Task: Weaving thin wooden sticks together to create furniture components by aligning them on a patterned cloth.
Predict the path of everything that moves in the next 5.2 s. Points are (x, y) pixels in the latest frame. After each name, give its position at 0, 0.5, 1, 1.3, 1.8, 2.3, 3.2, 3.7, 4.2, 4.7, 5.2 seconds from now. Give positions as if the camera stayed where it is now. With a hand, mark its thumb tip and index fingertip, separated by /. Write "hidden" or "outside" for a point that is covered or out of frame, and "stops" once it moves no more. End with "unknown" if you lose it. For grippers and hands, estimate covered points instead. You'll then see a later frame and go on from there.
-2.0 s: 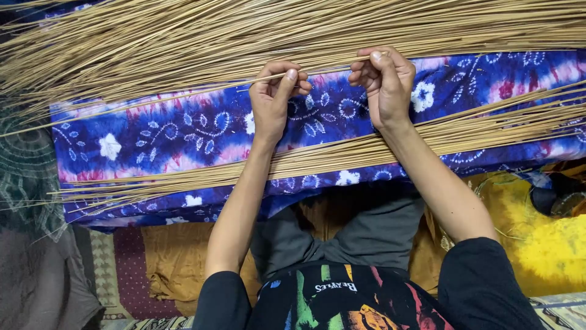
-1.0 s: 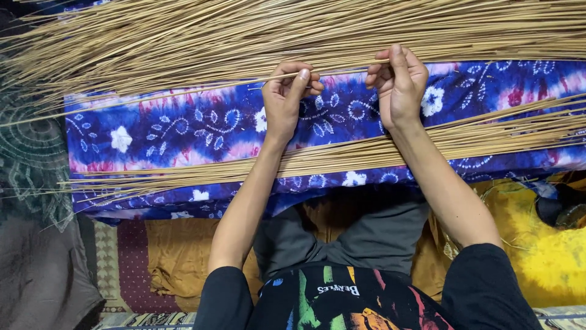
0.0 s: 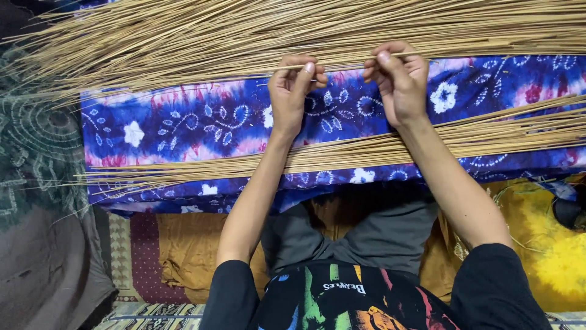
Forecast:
thin wooden stick: (215, 80) (216, 78) (213, 90) (214, 85) (215, 82) (219, 85) (247, 79) (258, 77) (270, 77) (277, 78) (296, 72)
left hand: (312, 66)/(313, 59) (309, 65)/(311, 60) (330, 76)/(329, 65) (322, 71)/(320, 61) (327, 72)/(329, 64) (326, 71)/(331, 63) (323, 69)/(329, 60) (323, 69)/(329, 62) (326, 70)/(333, 63) (327, 70)/(339, 61) (318, 68)/(329, 60)
right hand: (378, 56)/(379, 50) (382, 55)/(381, 49) (372, 60)/(368, 56) (377, 58)/(373, 51) (365, 67)/(362, 57) (363, 65)/(361, 58) (372, 61)/(372, 54) (379, 59)/(380, 53) (372, 63)/(374, 57) (361, 66)/(363, 59) (371, 61)/(373, 54)

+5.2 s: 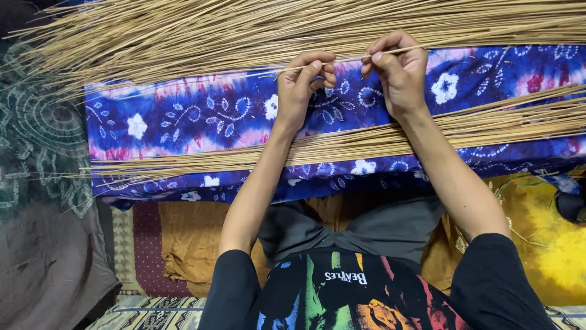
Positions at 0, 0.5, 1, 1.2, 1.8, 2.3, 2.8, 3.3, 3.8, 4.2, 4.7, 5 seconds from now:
thin wooden stick: (298, 68) (313, 66) (335, 60) (345, 67) (348, 65) (357, 65) (368, 66) (389, 58) (403, 53) (407, 48) stops
left hand: (319, 64)/(330, 55) (324, 64)/(334, 56) (309, 63)/(310, 56) (324, 74)/(324, 65) (318, 75)/(318, 66) (320, 75)/(320, 68) (326, 80)/(326, 73) (319, 80)/(322, 73) (316, 80)/(321, 78) (320, 76)/(323, 70) (296, 71)/(297, 63) (279, 64)/(276, 45)
right hand: (372, 56)/(375, 49) (374, 55)/(377, 48) (372, 58)/(375, 51) (358, 68)/(358, 61) (370, 63)/(372, 57) (369, 63)/(369, 58) (354, 74)/(354, 65) (369, 66)/(366, 61) (366, 70)/(360, 68) (379, 60)/(376, 50) (370, 61)/(367, 56) (370, 60)/(368, 54)

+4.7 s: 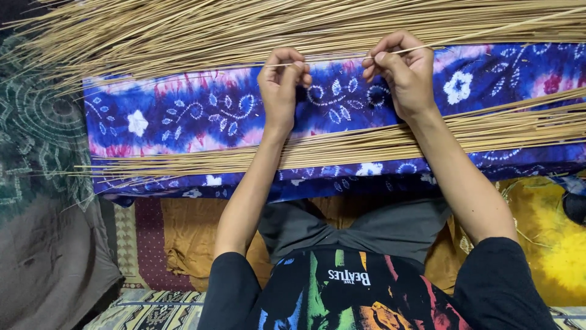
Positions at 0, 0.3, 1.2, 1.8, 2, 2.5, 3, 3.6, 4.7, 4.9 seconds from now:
thin wooden stick: (421, 47) (420, 47) (375, 48) (346, 53) (331, 60) (298, 60) (272, 69) (246, 69) (224, 68) (221, 77)
left hand: (300, 66)/(301, 58) (282, 59)/(280, 39) (279, 63)/(283, 58) (288, 64)/(289, 56) (301, 67)/(302, 58) (280, 64)/(281, 59) (304, 69)/(305, 59) (302, 66)/(303, 57) (286, 64)/(284, 55) (302, 67)/(303, 58)
right hand: (377, 57)/(375, 51) (378, 55)/(376, 49) (384, 48)/(384, 41) (384, 47)/(385, 41) (371, 57)/(371, 50) (391, 47)/(393, 39) (370, 57)/(371, 48) (377, 54)/(374, 47) (387, 50)/(389, 42) (378, 56)/(379, 47)

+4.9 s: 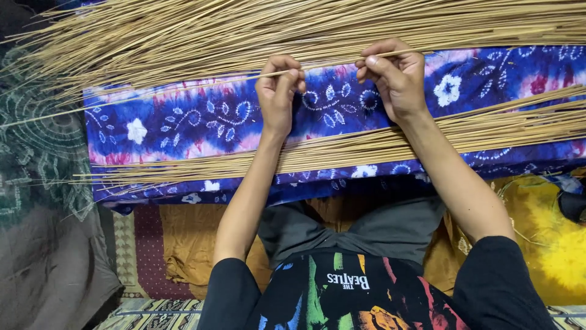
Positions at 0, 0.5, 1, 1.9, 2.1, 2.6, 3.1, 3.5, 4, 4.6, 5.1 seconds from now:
thin wooden stick: (215, 84) (210, 90) (216, 81) (221, 82) (220, 81) (210, 85) (196, 92) (195, 92) (195, 82) stops
left hand: (295, 73)/(296, 65) (301, 76)/(301, 67) (280, 71)/(280, 64) (285, 72)/(283, 65) (284, 68)/(284, 62) (299, 72)/(300, 64) (303, 73)/(303, 65) (294, 68)/(293, 62) (302, 71)/(300, 66) stops
right hand: (368, 61)/(369, 52) (366, 62)/(366, 53) (387, 50)/(387, 42) (380, 53)/(381, 43) (380, 52)/(380, 43) (365, 63)/(366, 51) (359, 65)/(362, 50) (372, 54)/(372, 43) (366, 62)/(366, 61) (370, 61)/(369, 67) (374, 59)/(374, 56)

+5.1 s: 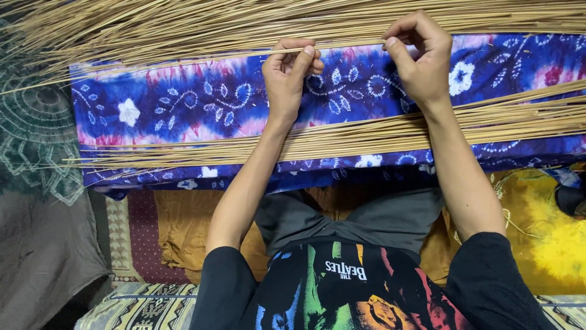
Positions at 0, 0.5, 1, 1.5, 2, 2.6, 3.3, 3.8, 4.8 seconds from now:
thin wooden stick: (194, 60) (195, 50) (200, 57) (196, 53) (192, 62) (187, 57) (184, 62) (182, 61) (198, 63)
right hand: (388, 42)/(388, 39) (376, 43)/(373, 48) (394, 39)/(389, 34) (383, 46)/(383, 48) (398, 35)/(391, 31) (400, 41)/(400, 41) (394, 40)/(391, 38) (380, 29)/(381, 37) (396, 27)/(388, 23)

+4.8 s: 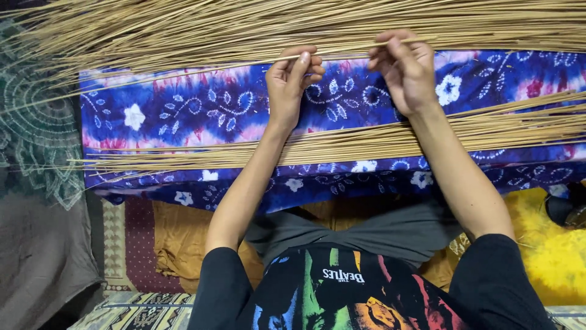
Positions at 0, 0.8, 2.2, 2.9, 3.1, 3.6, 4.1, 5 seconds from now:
thin wooden stick: (206, 71) (214, 76) (214, 79) (212, 81) stops
left hand: (307, 57)/(312, 47) (311, 60)/(313, 49) (314, 62)/(315, 52) (313, 62)/(314, 52) (312, 62)/(315, 52) (314, 64)/(315, 53) (318, 66)/(319, 54) (322, 65)/(324, 53)
right hand: (388, 44)/(381, 39) (385, 51)/(378, 39) (404, 46)/(387, 49) (403, 51)/(387, 70) (411, 44)/(388, 50) (406, 45)/(410, 44) stops

